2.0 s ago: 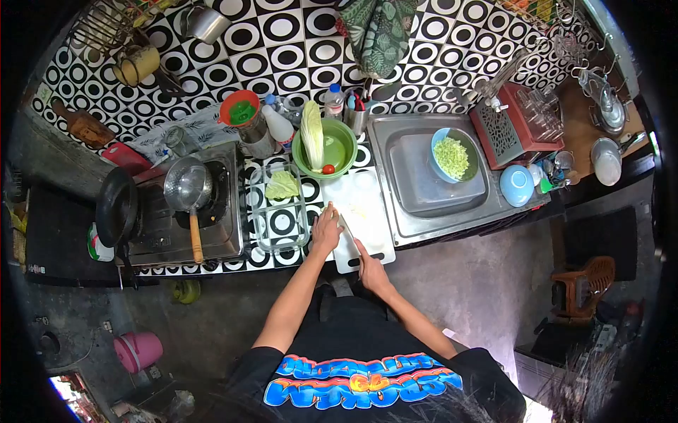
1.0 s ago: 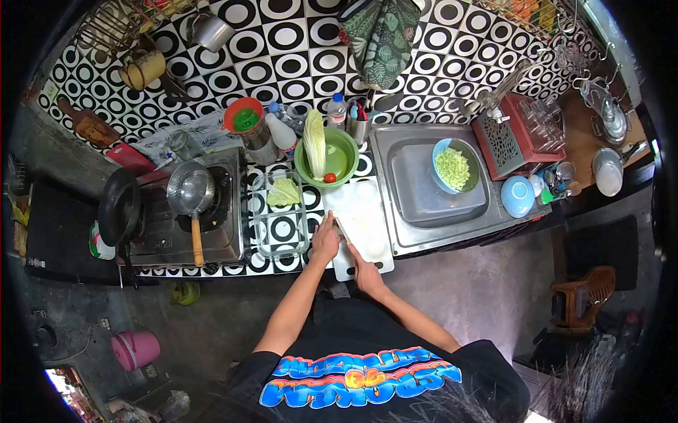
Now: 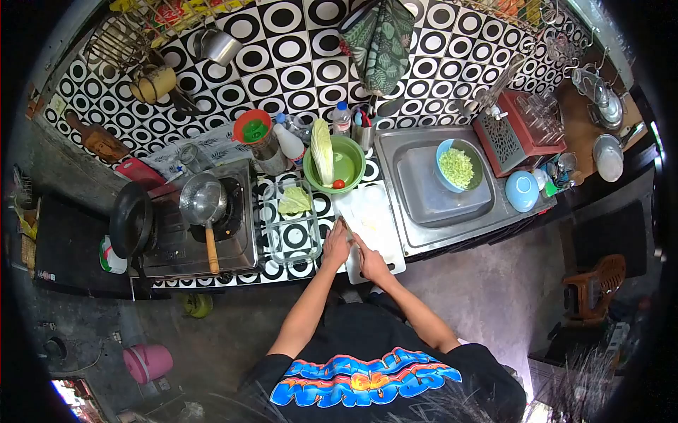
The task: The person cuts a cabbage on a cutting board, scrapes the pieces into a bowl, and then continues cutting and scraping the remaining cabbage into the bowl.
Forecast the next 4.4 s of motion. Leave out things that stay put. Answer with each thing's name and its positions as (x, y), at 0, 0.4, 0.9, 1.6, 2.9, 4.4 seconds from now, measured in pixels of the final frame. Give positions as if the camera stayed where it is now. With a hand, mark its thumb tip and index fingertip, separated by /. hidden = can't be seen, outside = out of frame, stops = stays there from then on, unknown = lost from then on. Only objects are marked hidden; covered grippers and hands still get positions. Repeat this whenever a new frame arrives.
kitchen knife: (349, 231) (347, 232) (348, 229) (344, 225) (365, 225) (368, 229)
right hand: (360, 251)/(357, 231) (359, 254)/(356, 235) (360, 254)/(357, 235) (356, 247)/(351, 228) (380, 249)/(376, 230) (380, 251)/(377, 233)

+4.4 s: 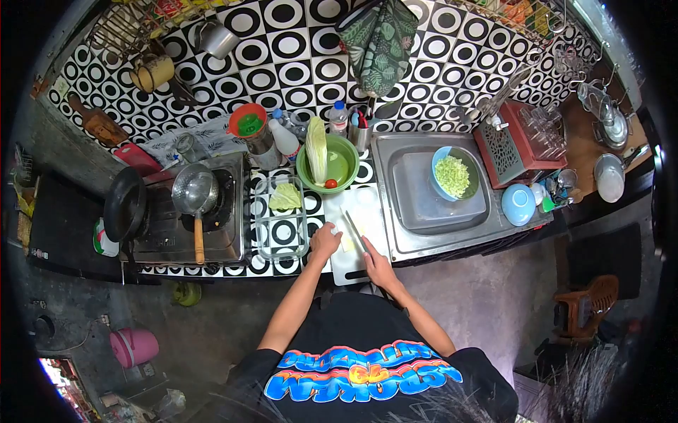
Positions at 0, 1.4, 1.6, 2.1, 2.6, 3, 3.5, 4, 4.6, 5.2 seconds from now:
kitchen knife: (356, 232) (342, 238) (343, 236) (342, 241) (341, 240) (343, 244) (341, 239) (349, 241) (376, 249) (383, 238)
pale cabbage piece: (338, 231) (339, 238) (339, 237) (339, 236) hidden hidden hidden (340, 239) (357, 233) (359, 232)
left hand: (339, 233)/(332, 226) (340, 248)/(339, 232) (341, 248)/(340, 230) (340, 246)/(338, 237) (340, 247)/(339, 236) (342, 247)/(339, 235) (341, 247)/(338, 237) (342, 248)/(337, 227) (350, 241)/(356, 236) (355, 234)/(355, 232)
right hand: (366, 254)/(364, 235) (350, 266)/(351, 244) (350, 263)/(352, 241) (348, 263)/(349, 241) (348, 261)/(347, 239) (355, 275)/(352, 251) (351, 262)/(348, 240) (358, 270)/(357, 247) (375, 276)/(384, 254) (381, 265)/(389, 245)

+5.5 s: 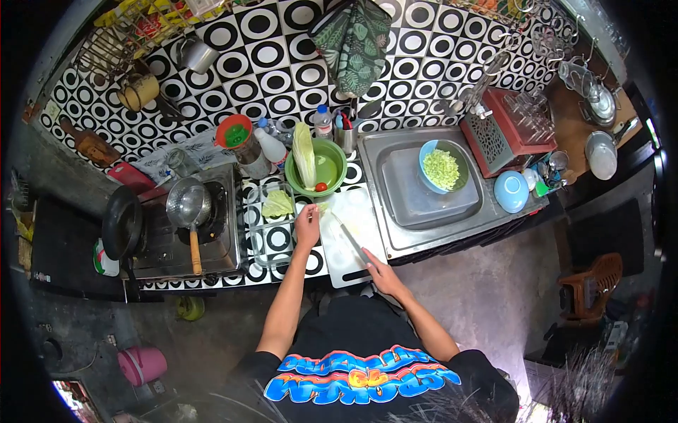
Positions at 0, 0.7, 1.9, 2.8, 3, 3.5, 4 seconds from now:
kitchen knife: (353, 242) (351, 237) (337, 237) (330, 233) (331, 235) stops
pale cabbage piece: (323, 209) (330, 227) stops
left hand: (317, 208)/(316, 207) (329, 235)/(317, 221) (337, 252)/(331, 236) (337, 254)/(332, 245) (337, 252)/(332, 242) stops
right hand: (369, 265)/(365, 248) (370, 259)/(364, 243) (356, 258)/(346, 240) (344, 252)/(337, 233) (347, 253)/(339, 234) (347, 252)/(339, 231) (354, 257)/(345, 237)

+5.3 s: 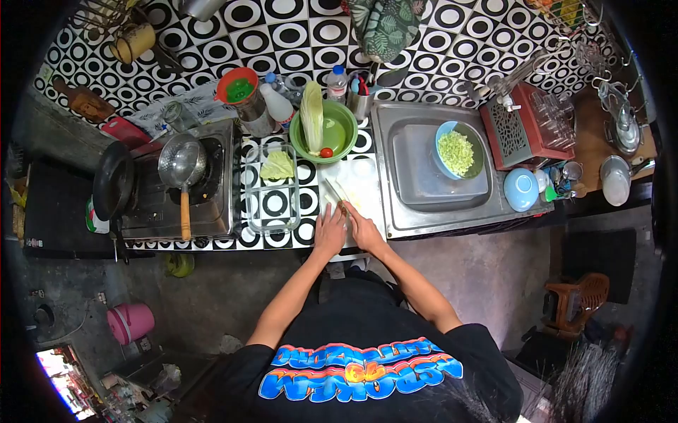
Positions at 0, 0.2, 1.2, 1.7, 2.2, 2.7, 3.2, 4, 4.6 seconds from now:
kitchen knife: (338, 197) (348, 213) (358, 223) (357, 220) (358, 221) (360, 223) (365, 222) stops
left hand: (345, 230)/(344, 211) (347, 229)/(343, 211) (337, 217)/(331, 197) (339, 223)/(335, 204) (349, 238)/(348, 222) (350, 235)/(350, 220) (342, 214)/(348, 206) (342, 215)/(345, 207) (344, 223)/(346, 215)
right hand: (354, 222)/(348, 203) (363, 237)/(358, 217) (374, 248)/(369, 229) (373, 244)/(369, 225) (373, 244)/(370, 225) (375, 248)/(371, 228) (378, 246)/(377, 227) (374, 251)/(373, 232) (376, 252)/(377, 232)

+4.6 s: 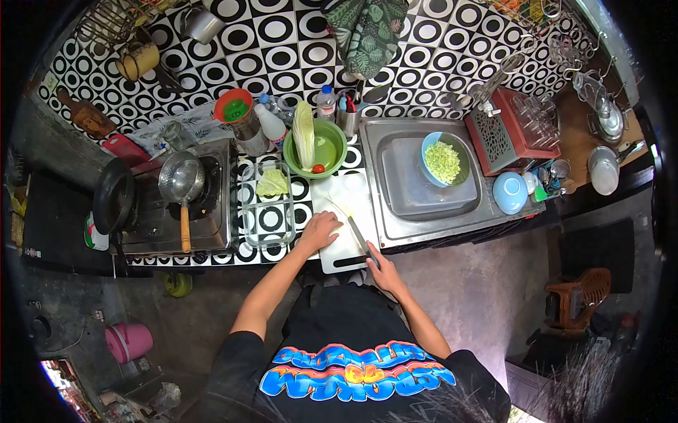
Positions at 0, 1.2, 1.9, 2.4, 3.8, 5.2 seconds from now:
kitchen knife: (358, 235) (347, 230) (343, 231) (343, 221) (332, 209) (325, 205)
pale cabbage piece: (336, 225) (338, 228) (333, 230) (328, 228) (324, 226) (322, 229)
left hand: (337, 234)/(339, 227) (341, 228)/(341, 227) (337, 230)/(337, 227) (332, 230)/(332, 224) (329, 227)/(329, 220) (324, 231)/(325, 228)
right hand: (370, 260)/(369, 241) (358, 254)/(355, 235) (354, 255)/(352, 236) (353, 243)/(350, 225) (339, 229)/(337, 210) (332, 227)/(332, 207)

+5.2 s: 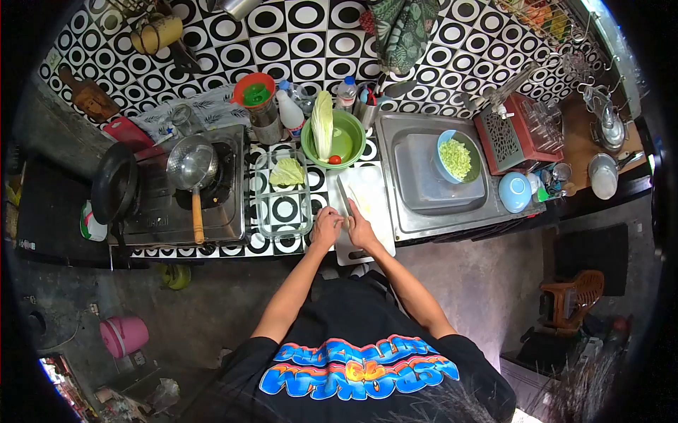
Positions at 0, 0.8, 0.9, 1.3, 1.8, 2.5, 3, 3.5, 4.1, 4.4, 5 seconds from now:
kitchen knife: (344, 197) (342, 203) (342, 206) (343, 207) (342, 209) (345, 204) (340, 202) (336, 203) (336, 204) (336, 207) (351, 221)
left hand: (341, 222)/(341, 220) (340, 222)/(340, 219) (339, 221)/(340, 218) (337, 220)/(338, 218) (338, 219)/(338, 217) (338, 221)/(339, 217) (336, 221)/(337, 218) (334, 220)/(336, 219) (332, 221)/(333, 209) (332, 221)/(331, 206) (333, 224)/(325, 200)
right hand: (350, 218)/(351, 198) (347, 225)/(349, 204) (347, 229)/(348, 208) (348, 233)/(350, 211) (347, 234)/(349, 212) (352, 228)/(350, 209) (348, 224)/(346, 203) (345, 228)/(344, 206) (344, 229)/(343, 205) (345, 234)/(344, 212) (361, 248)/(361, 226)

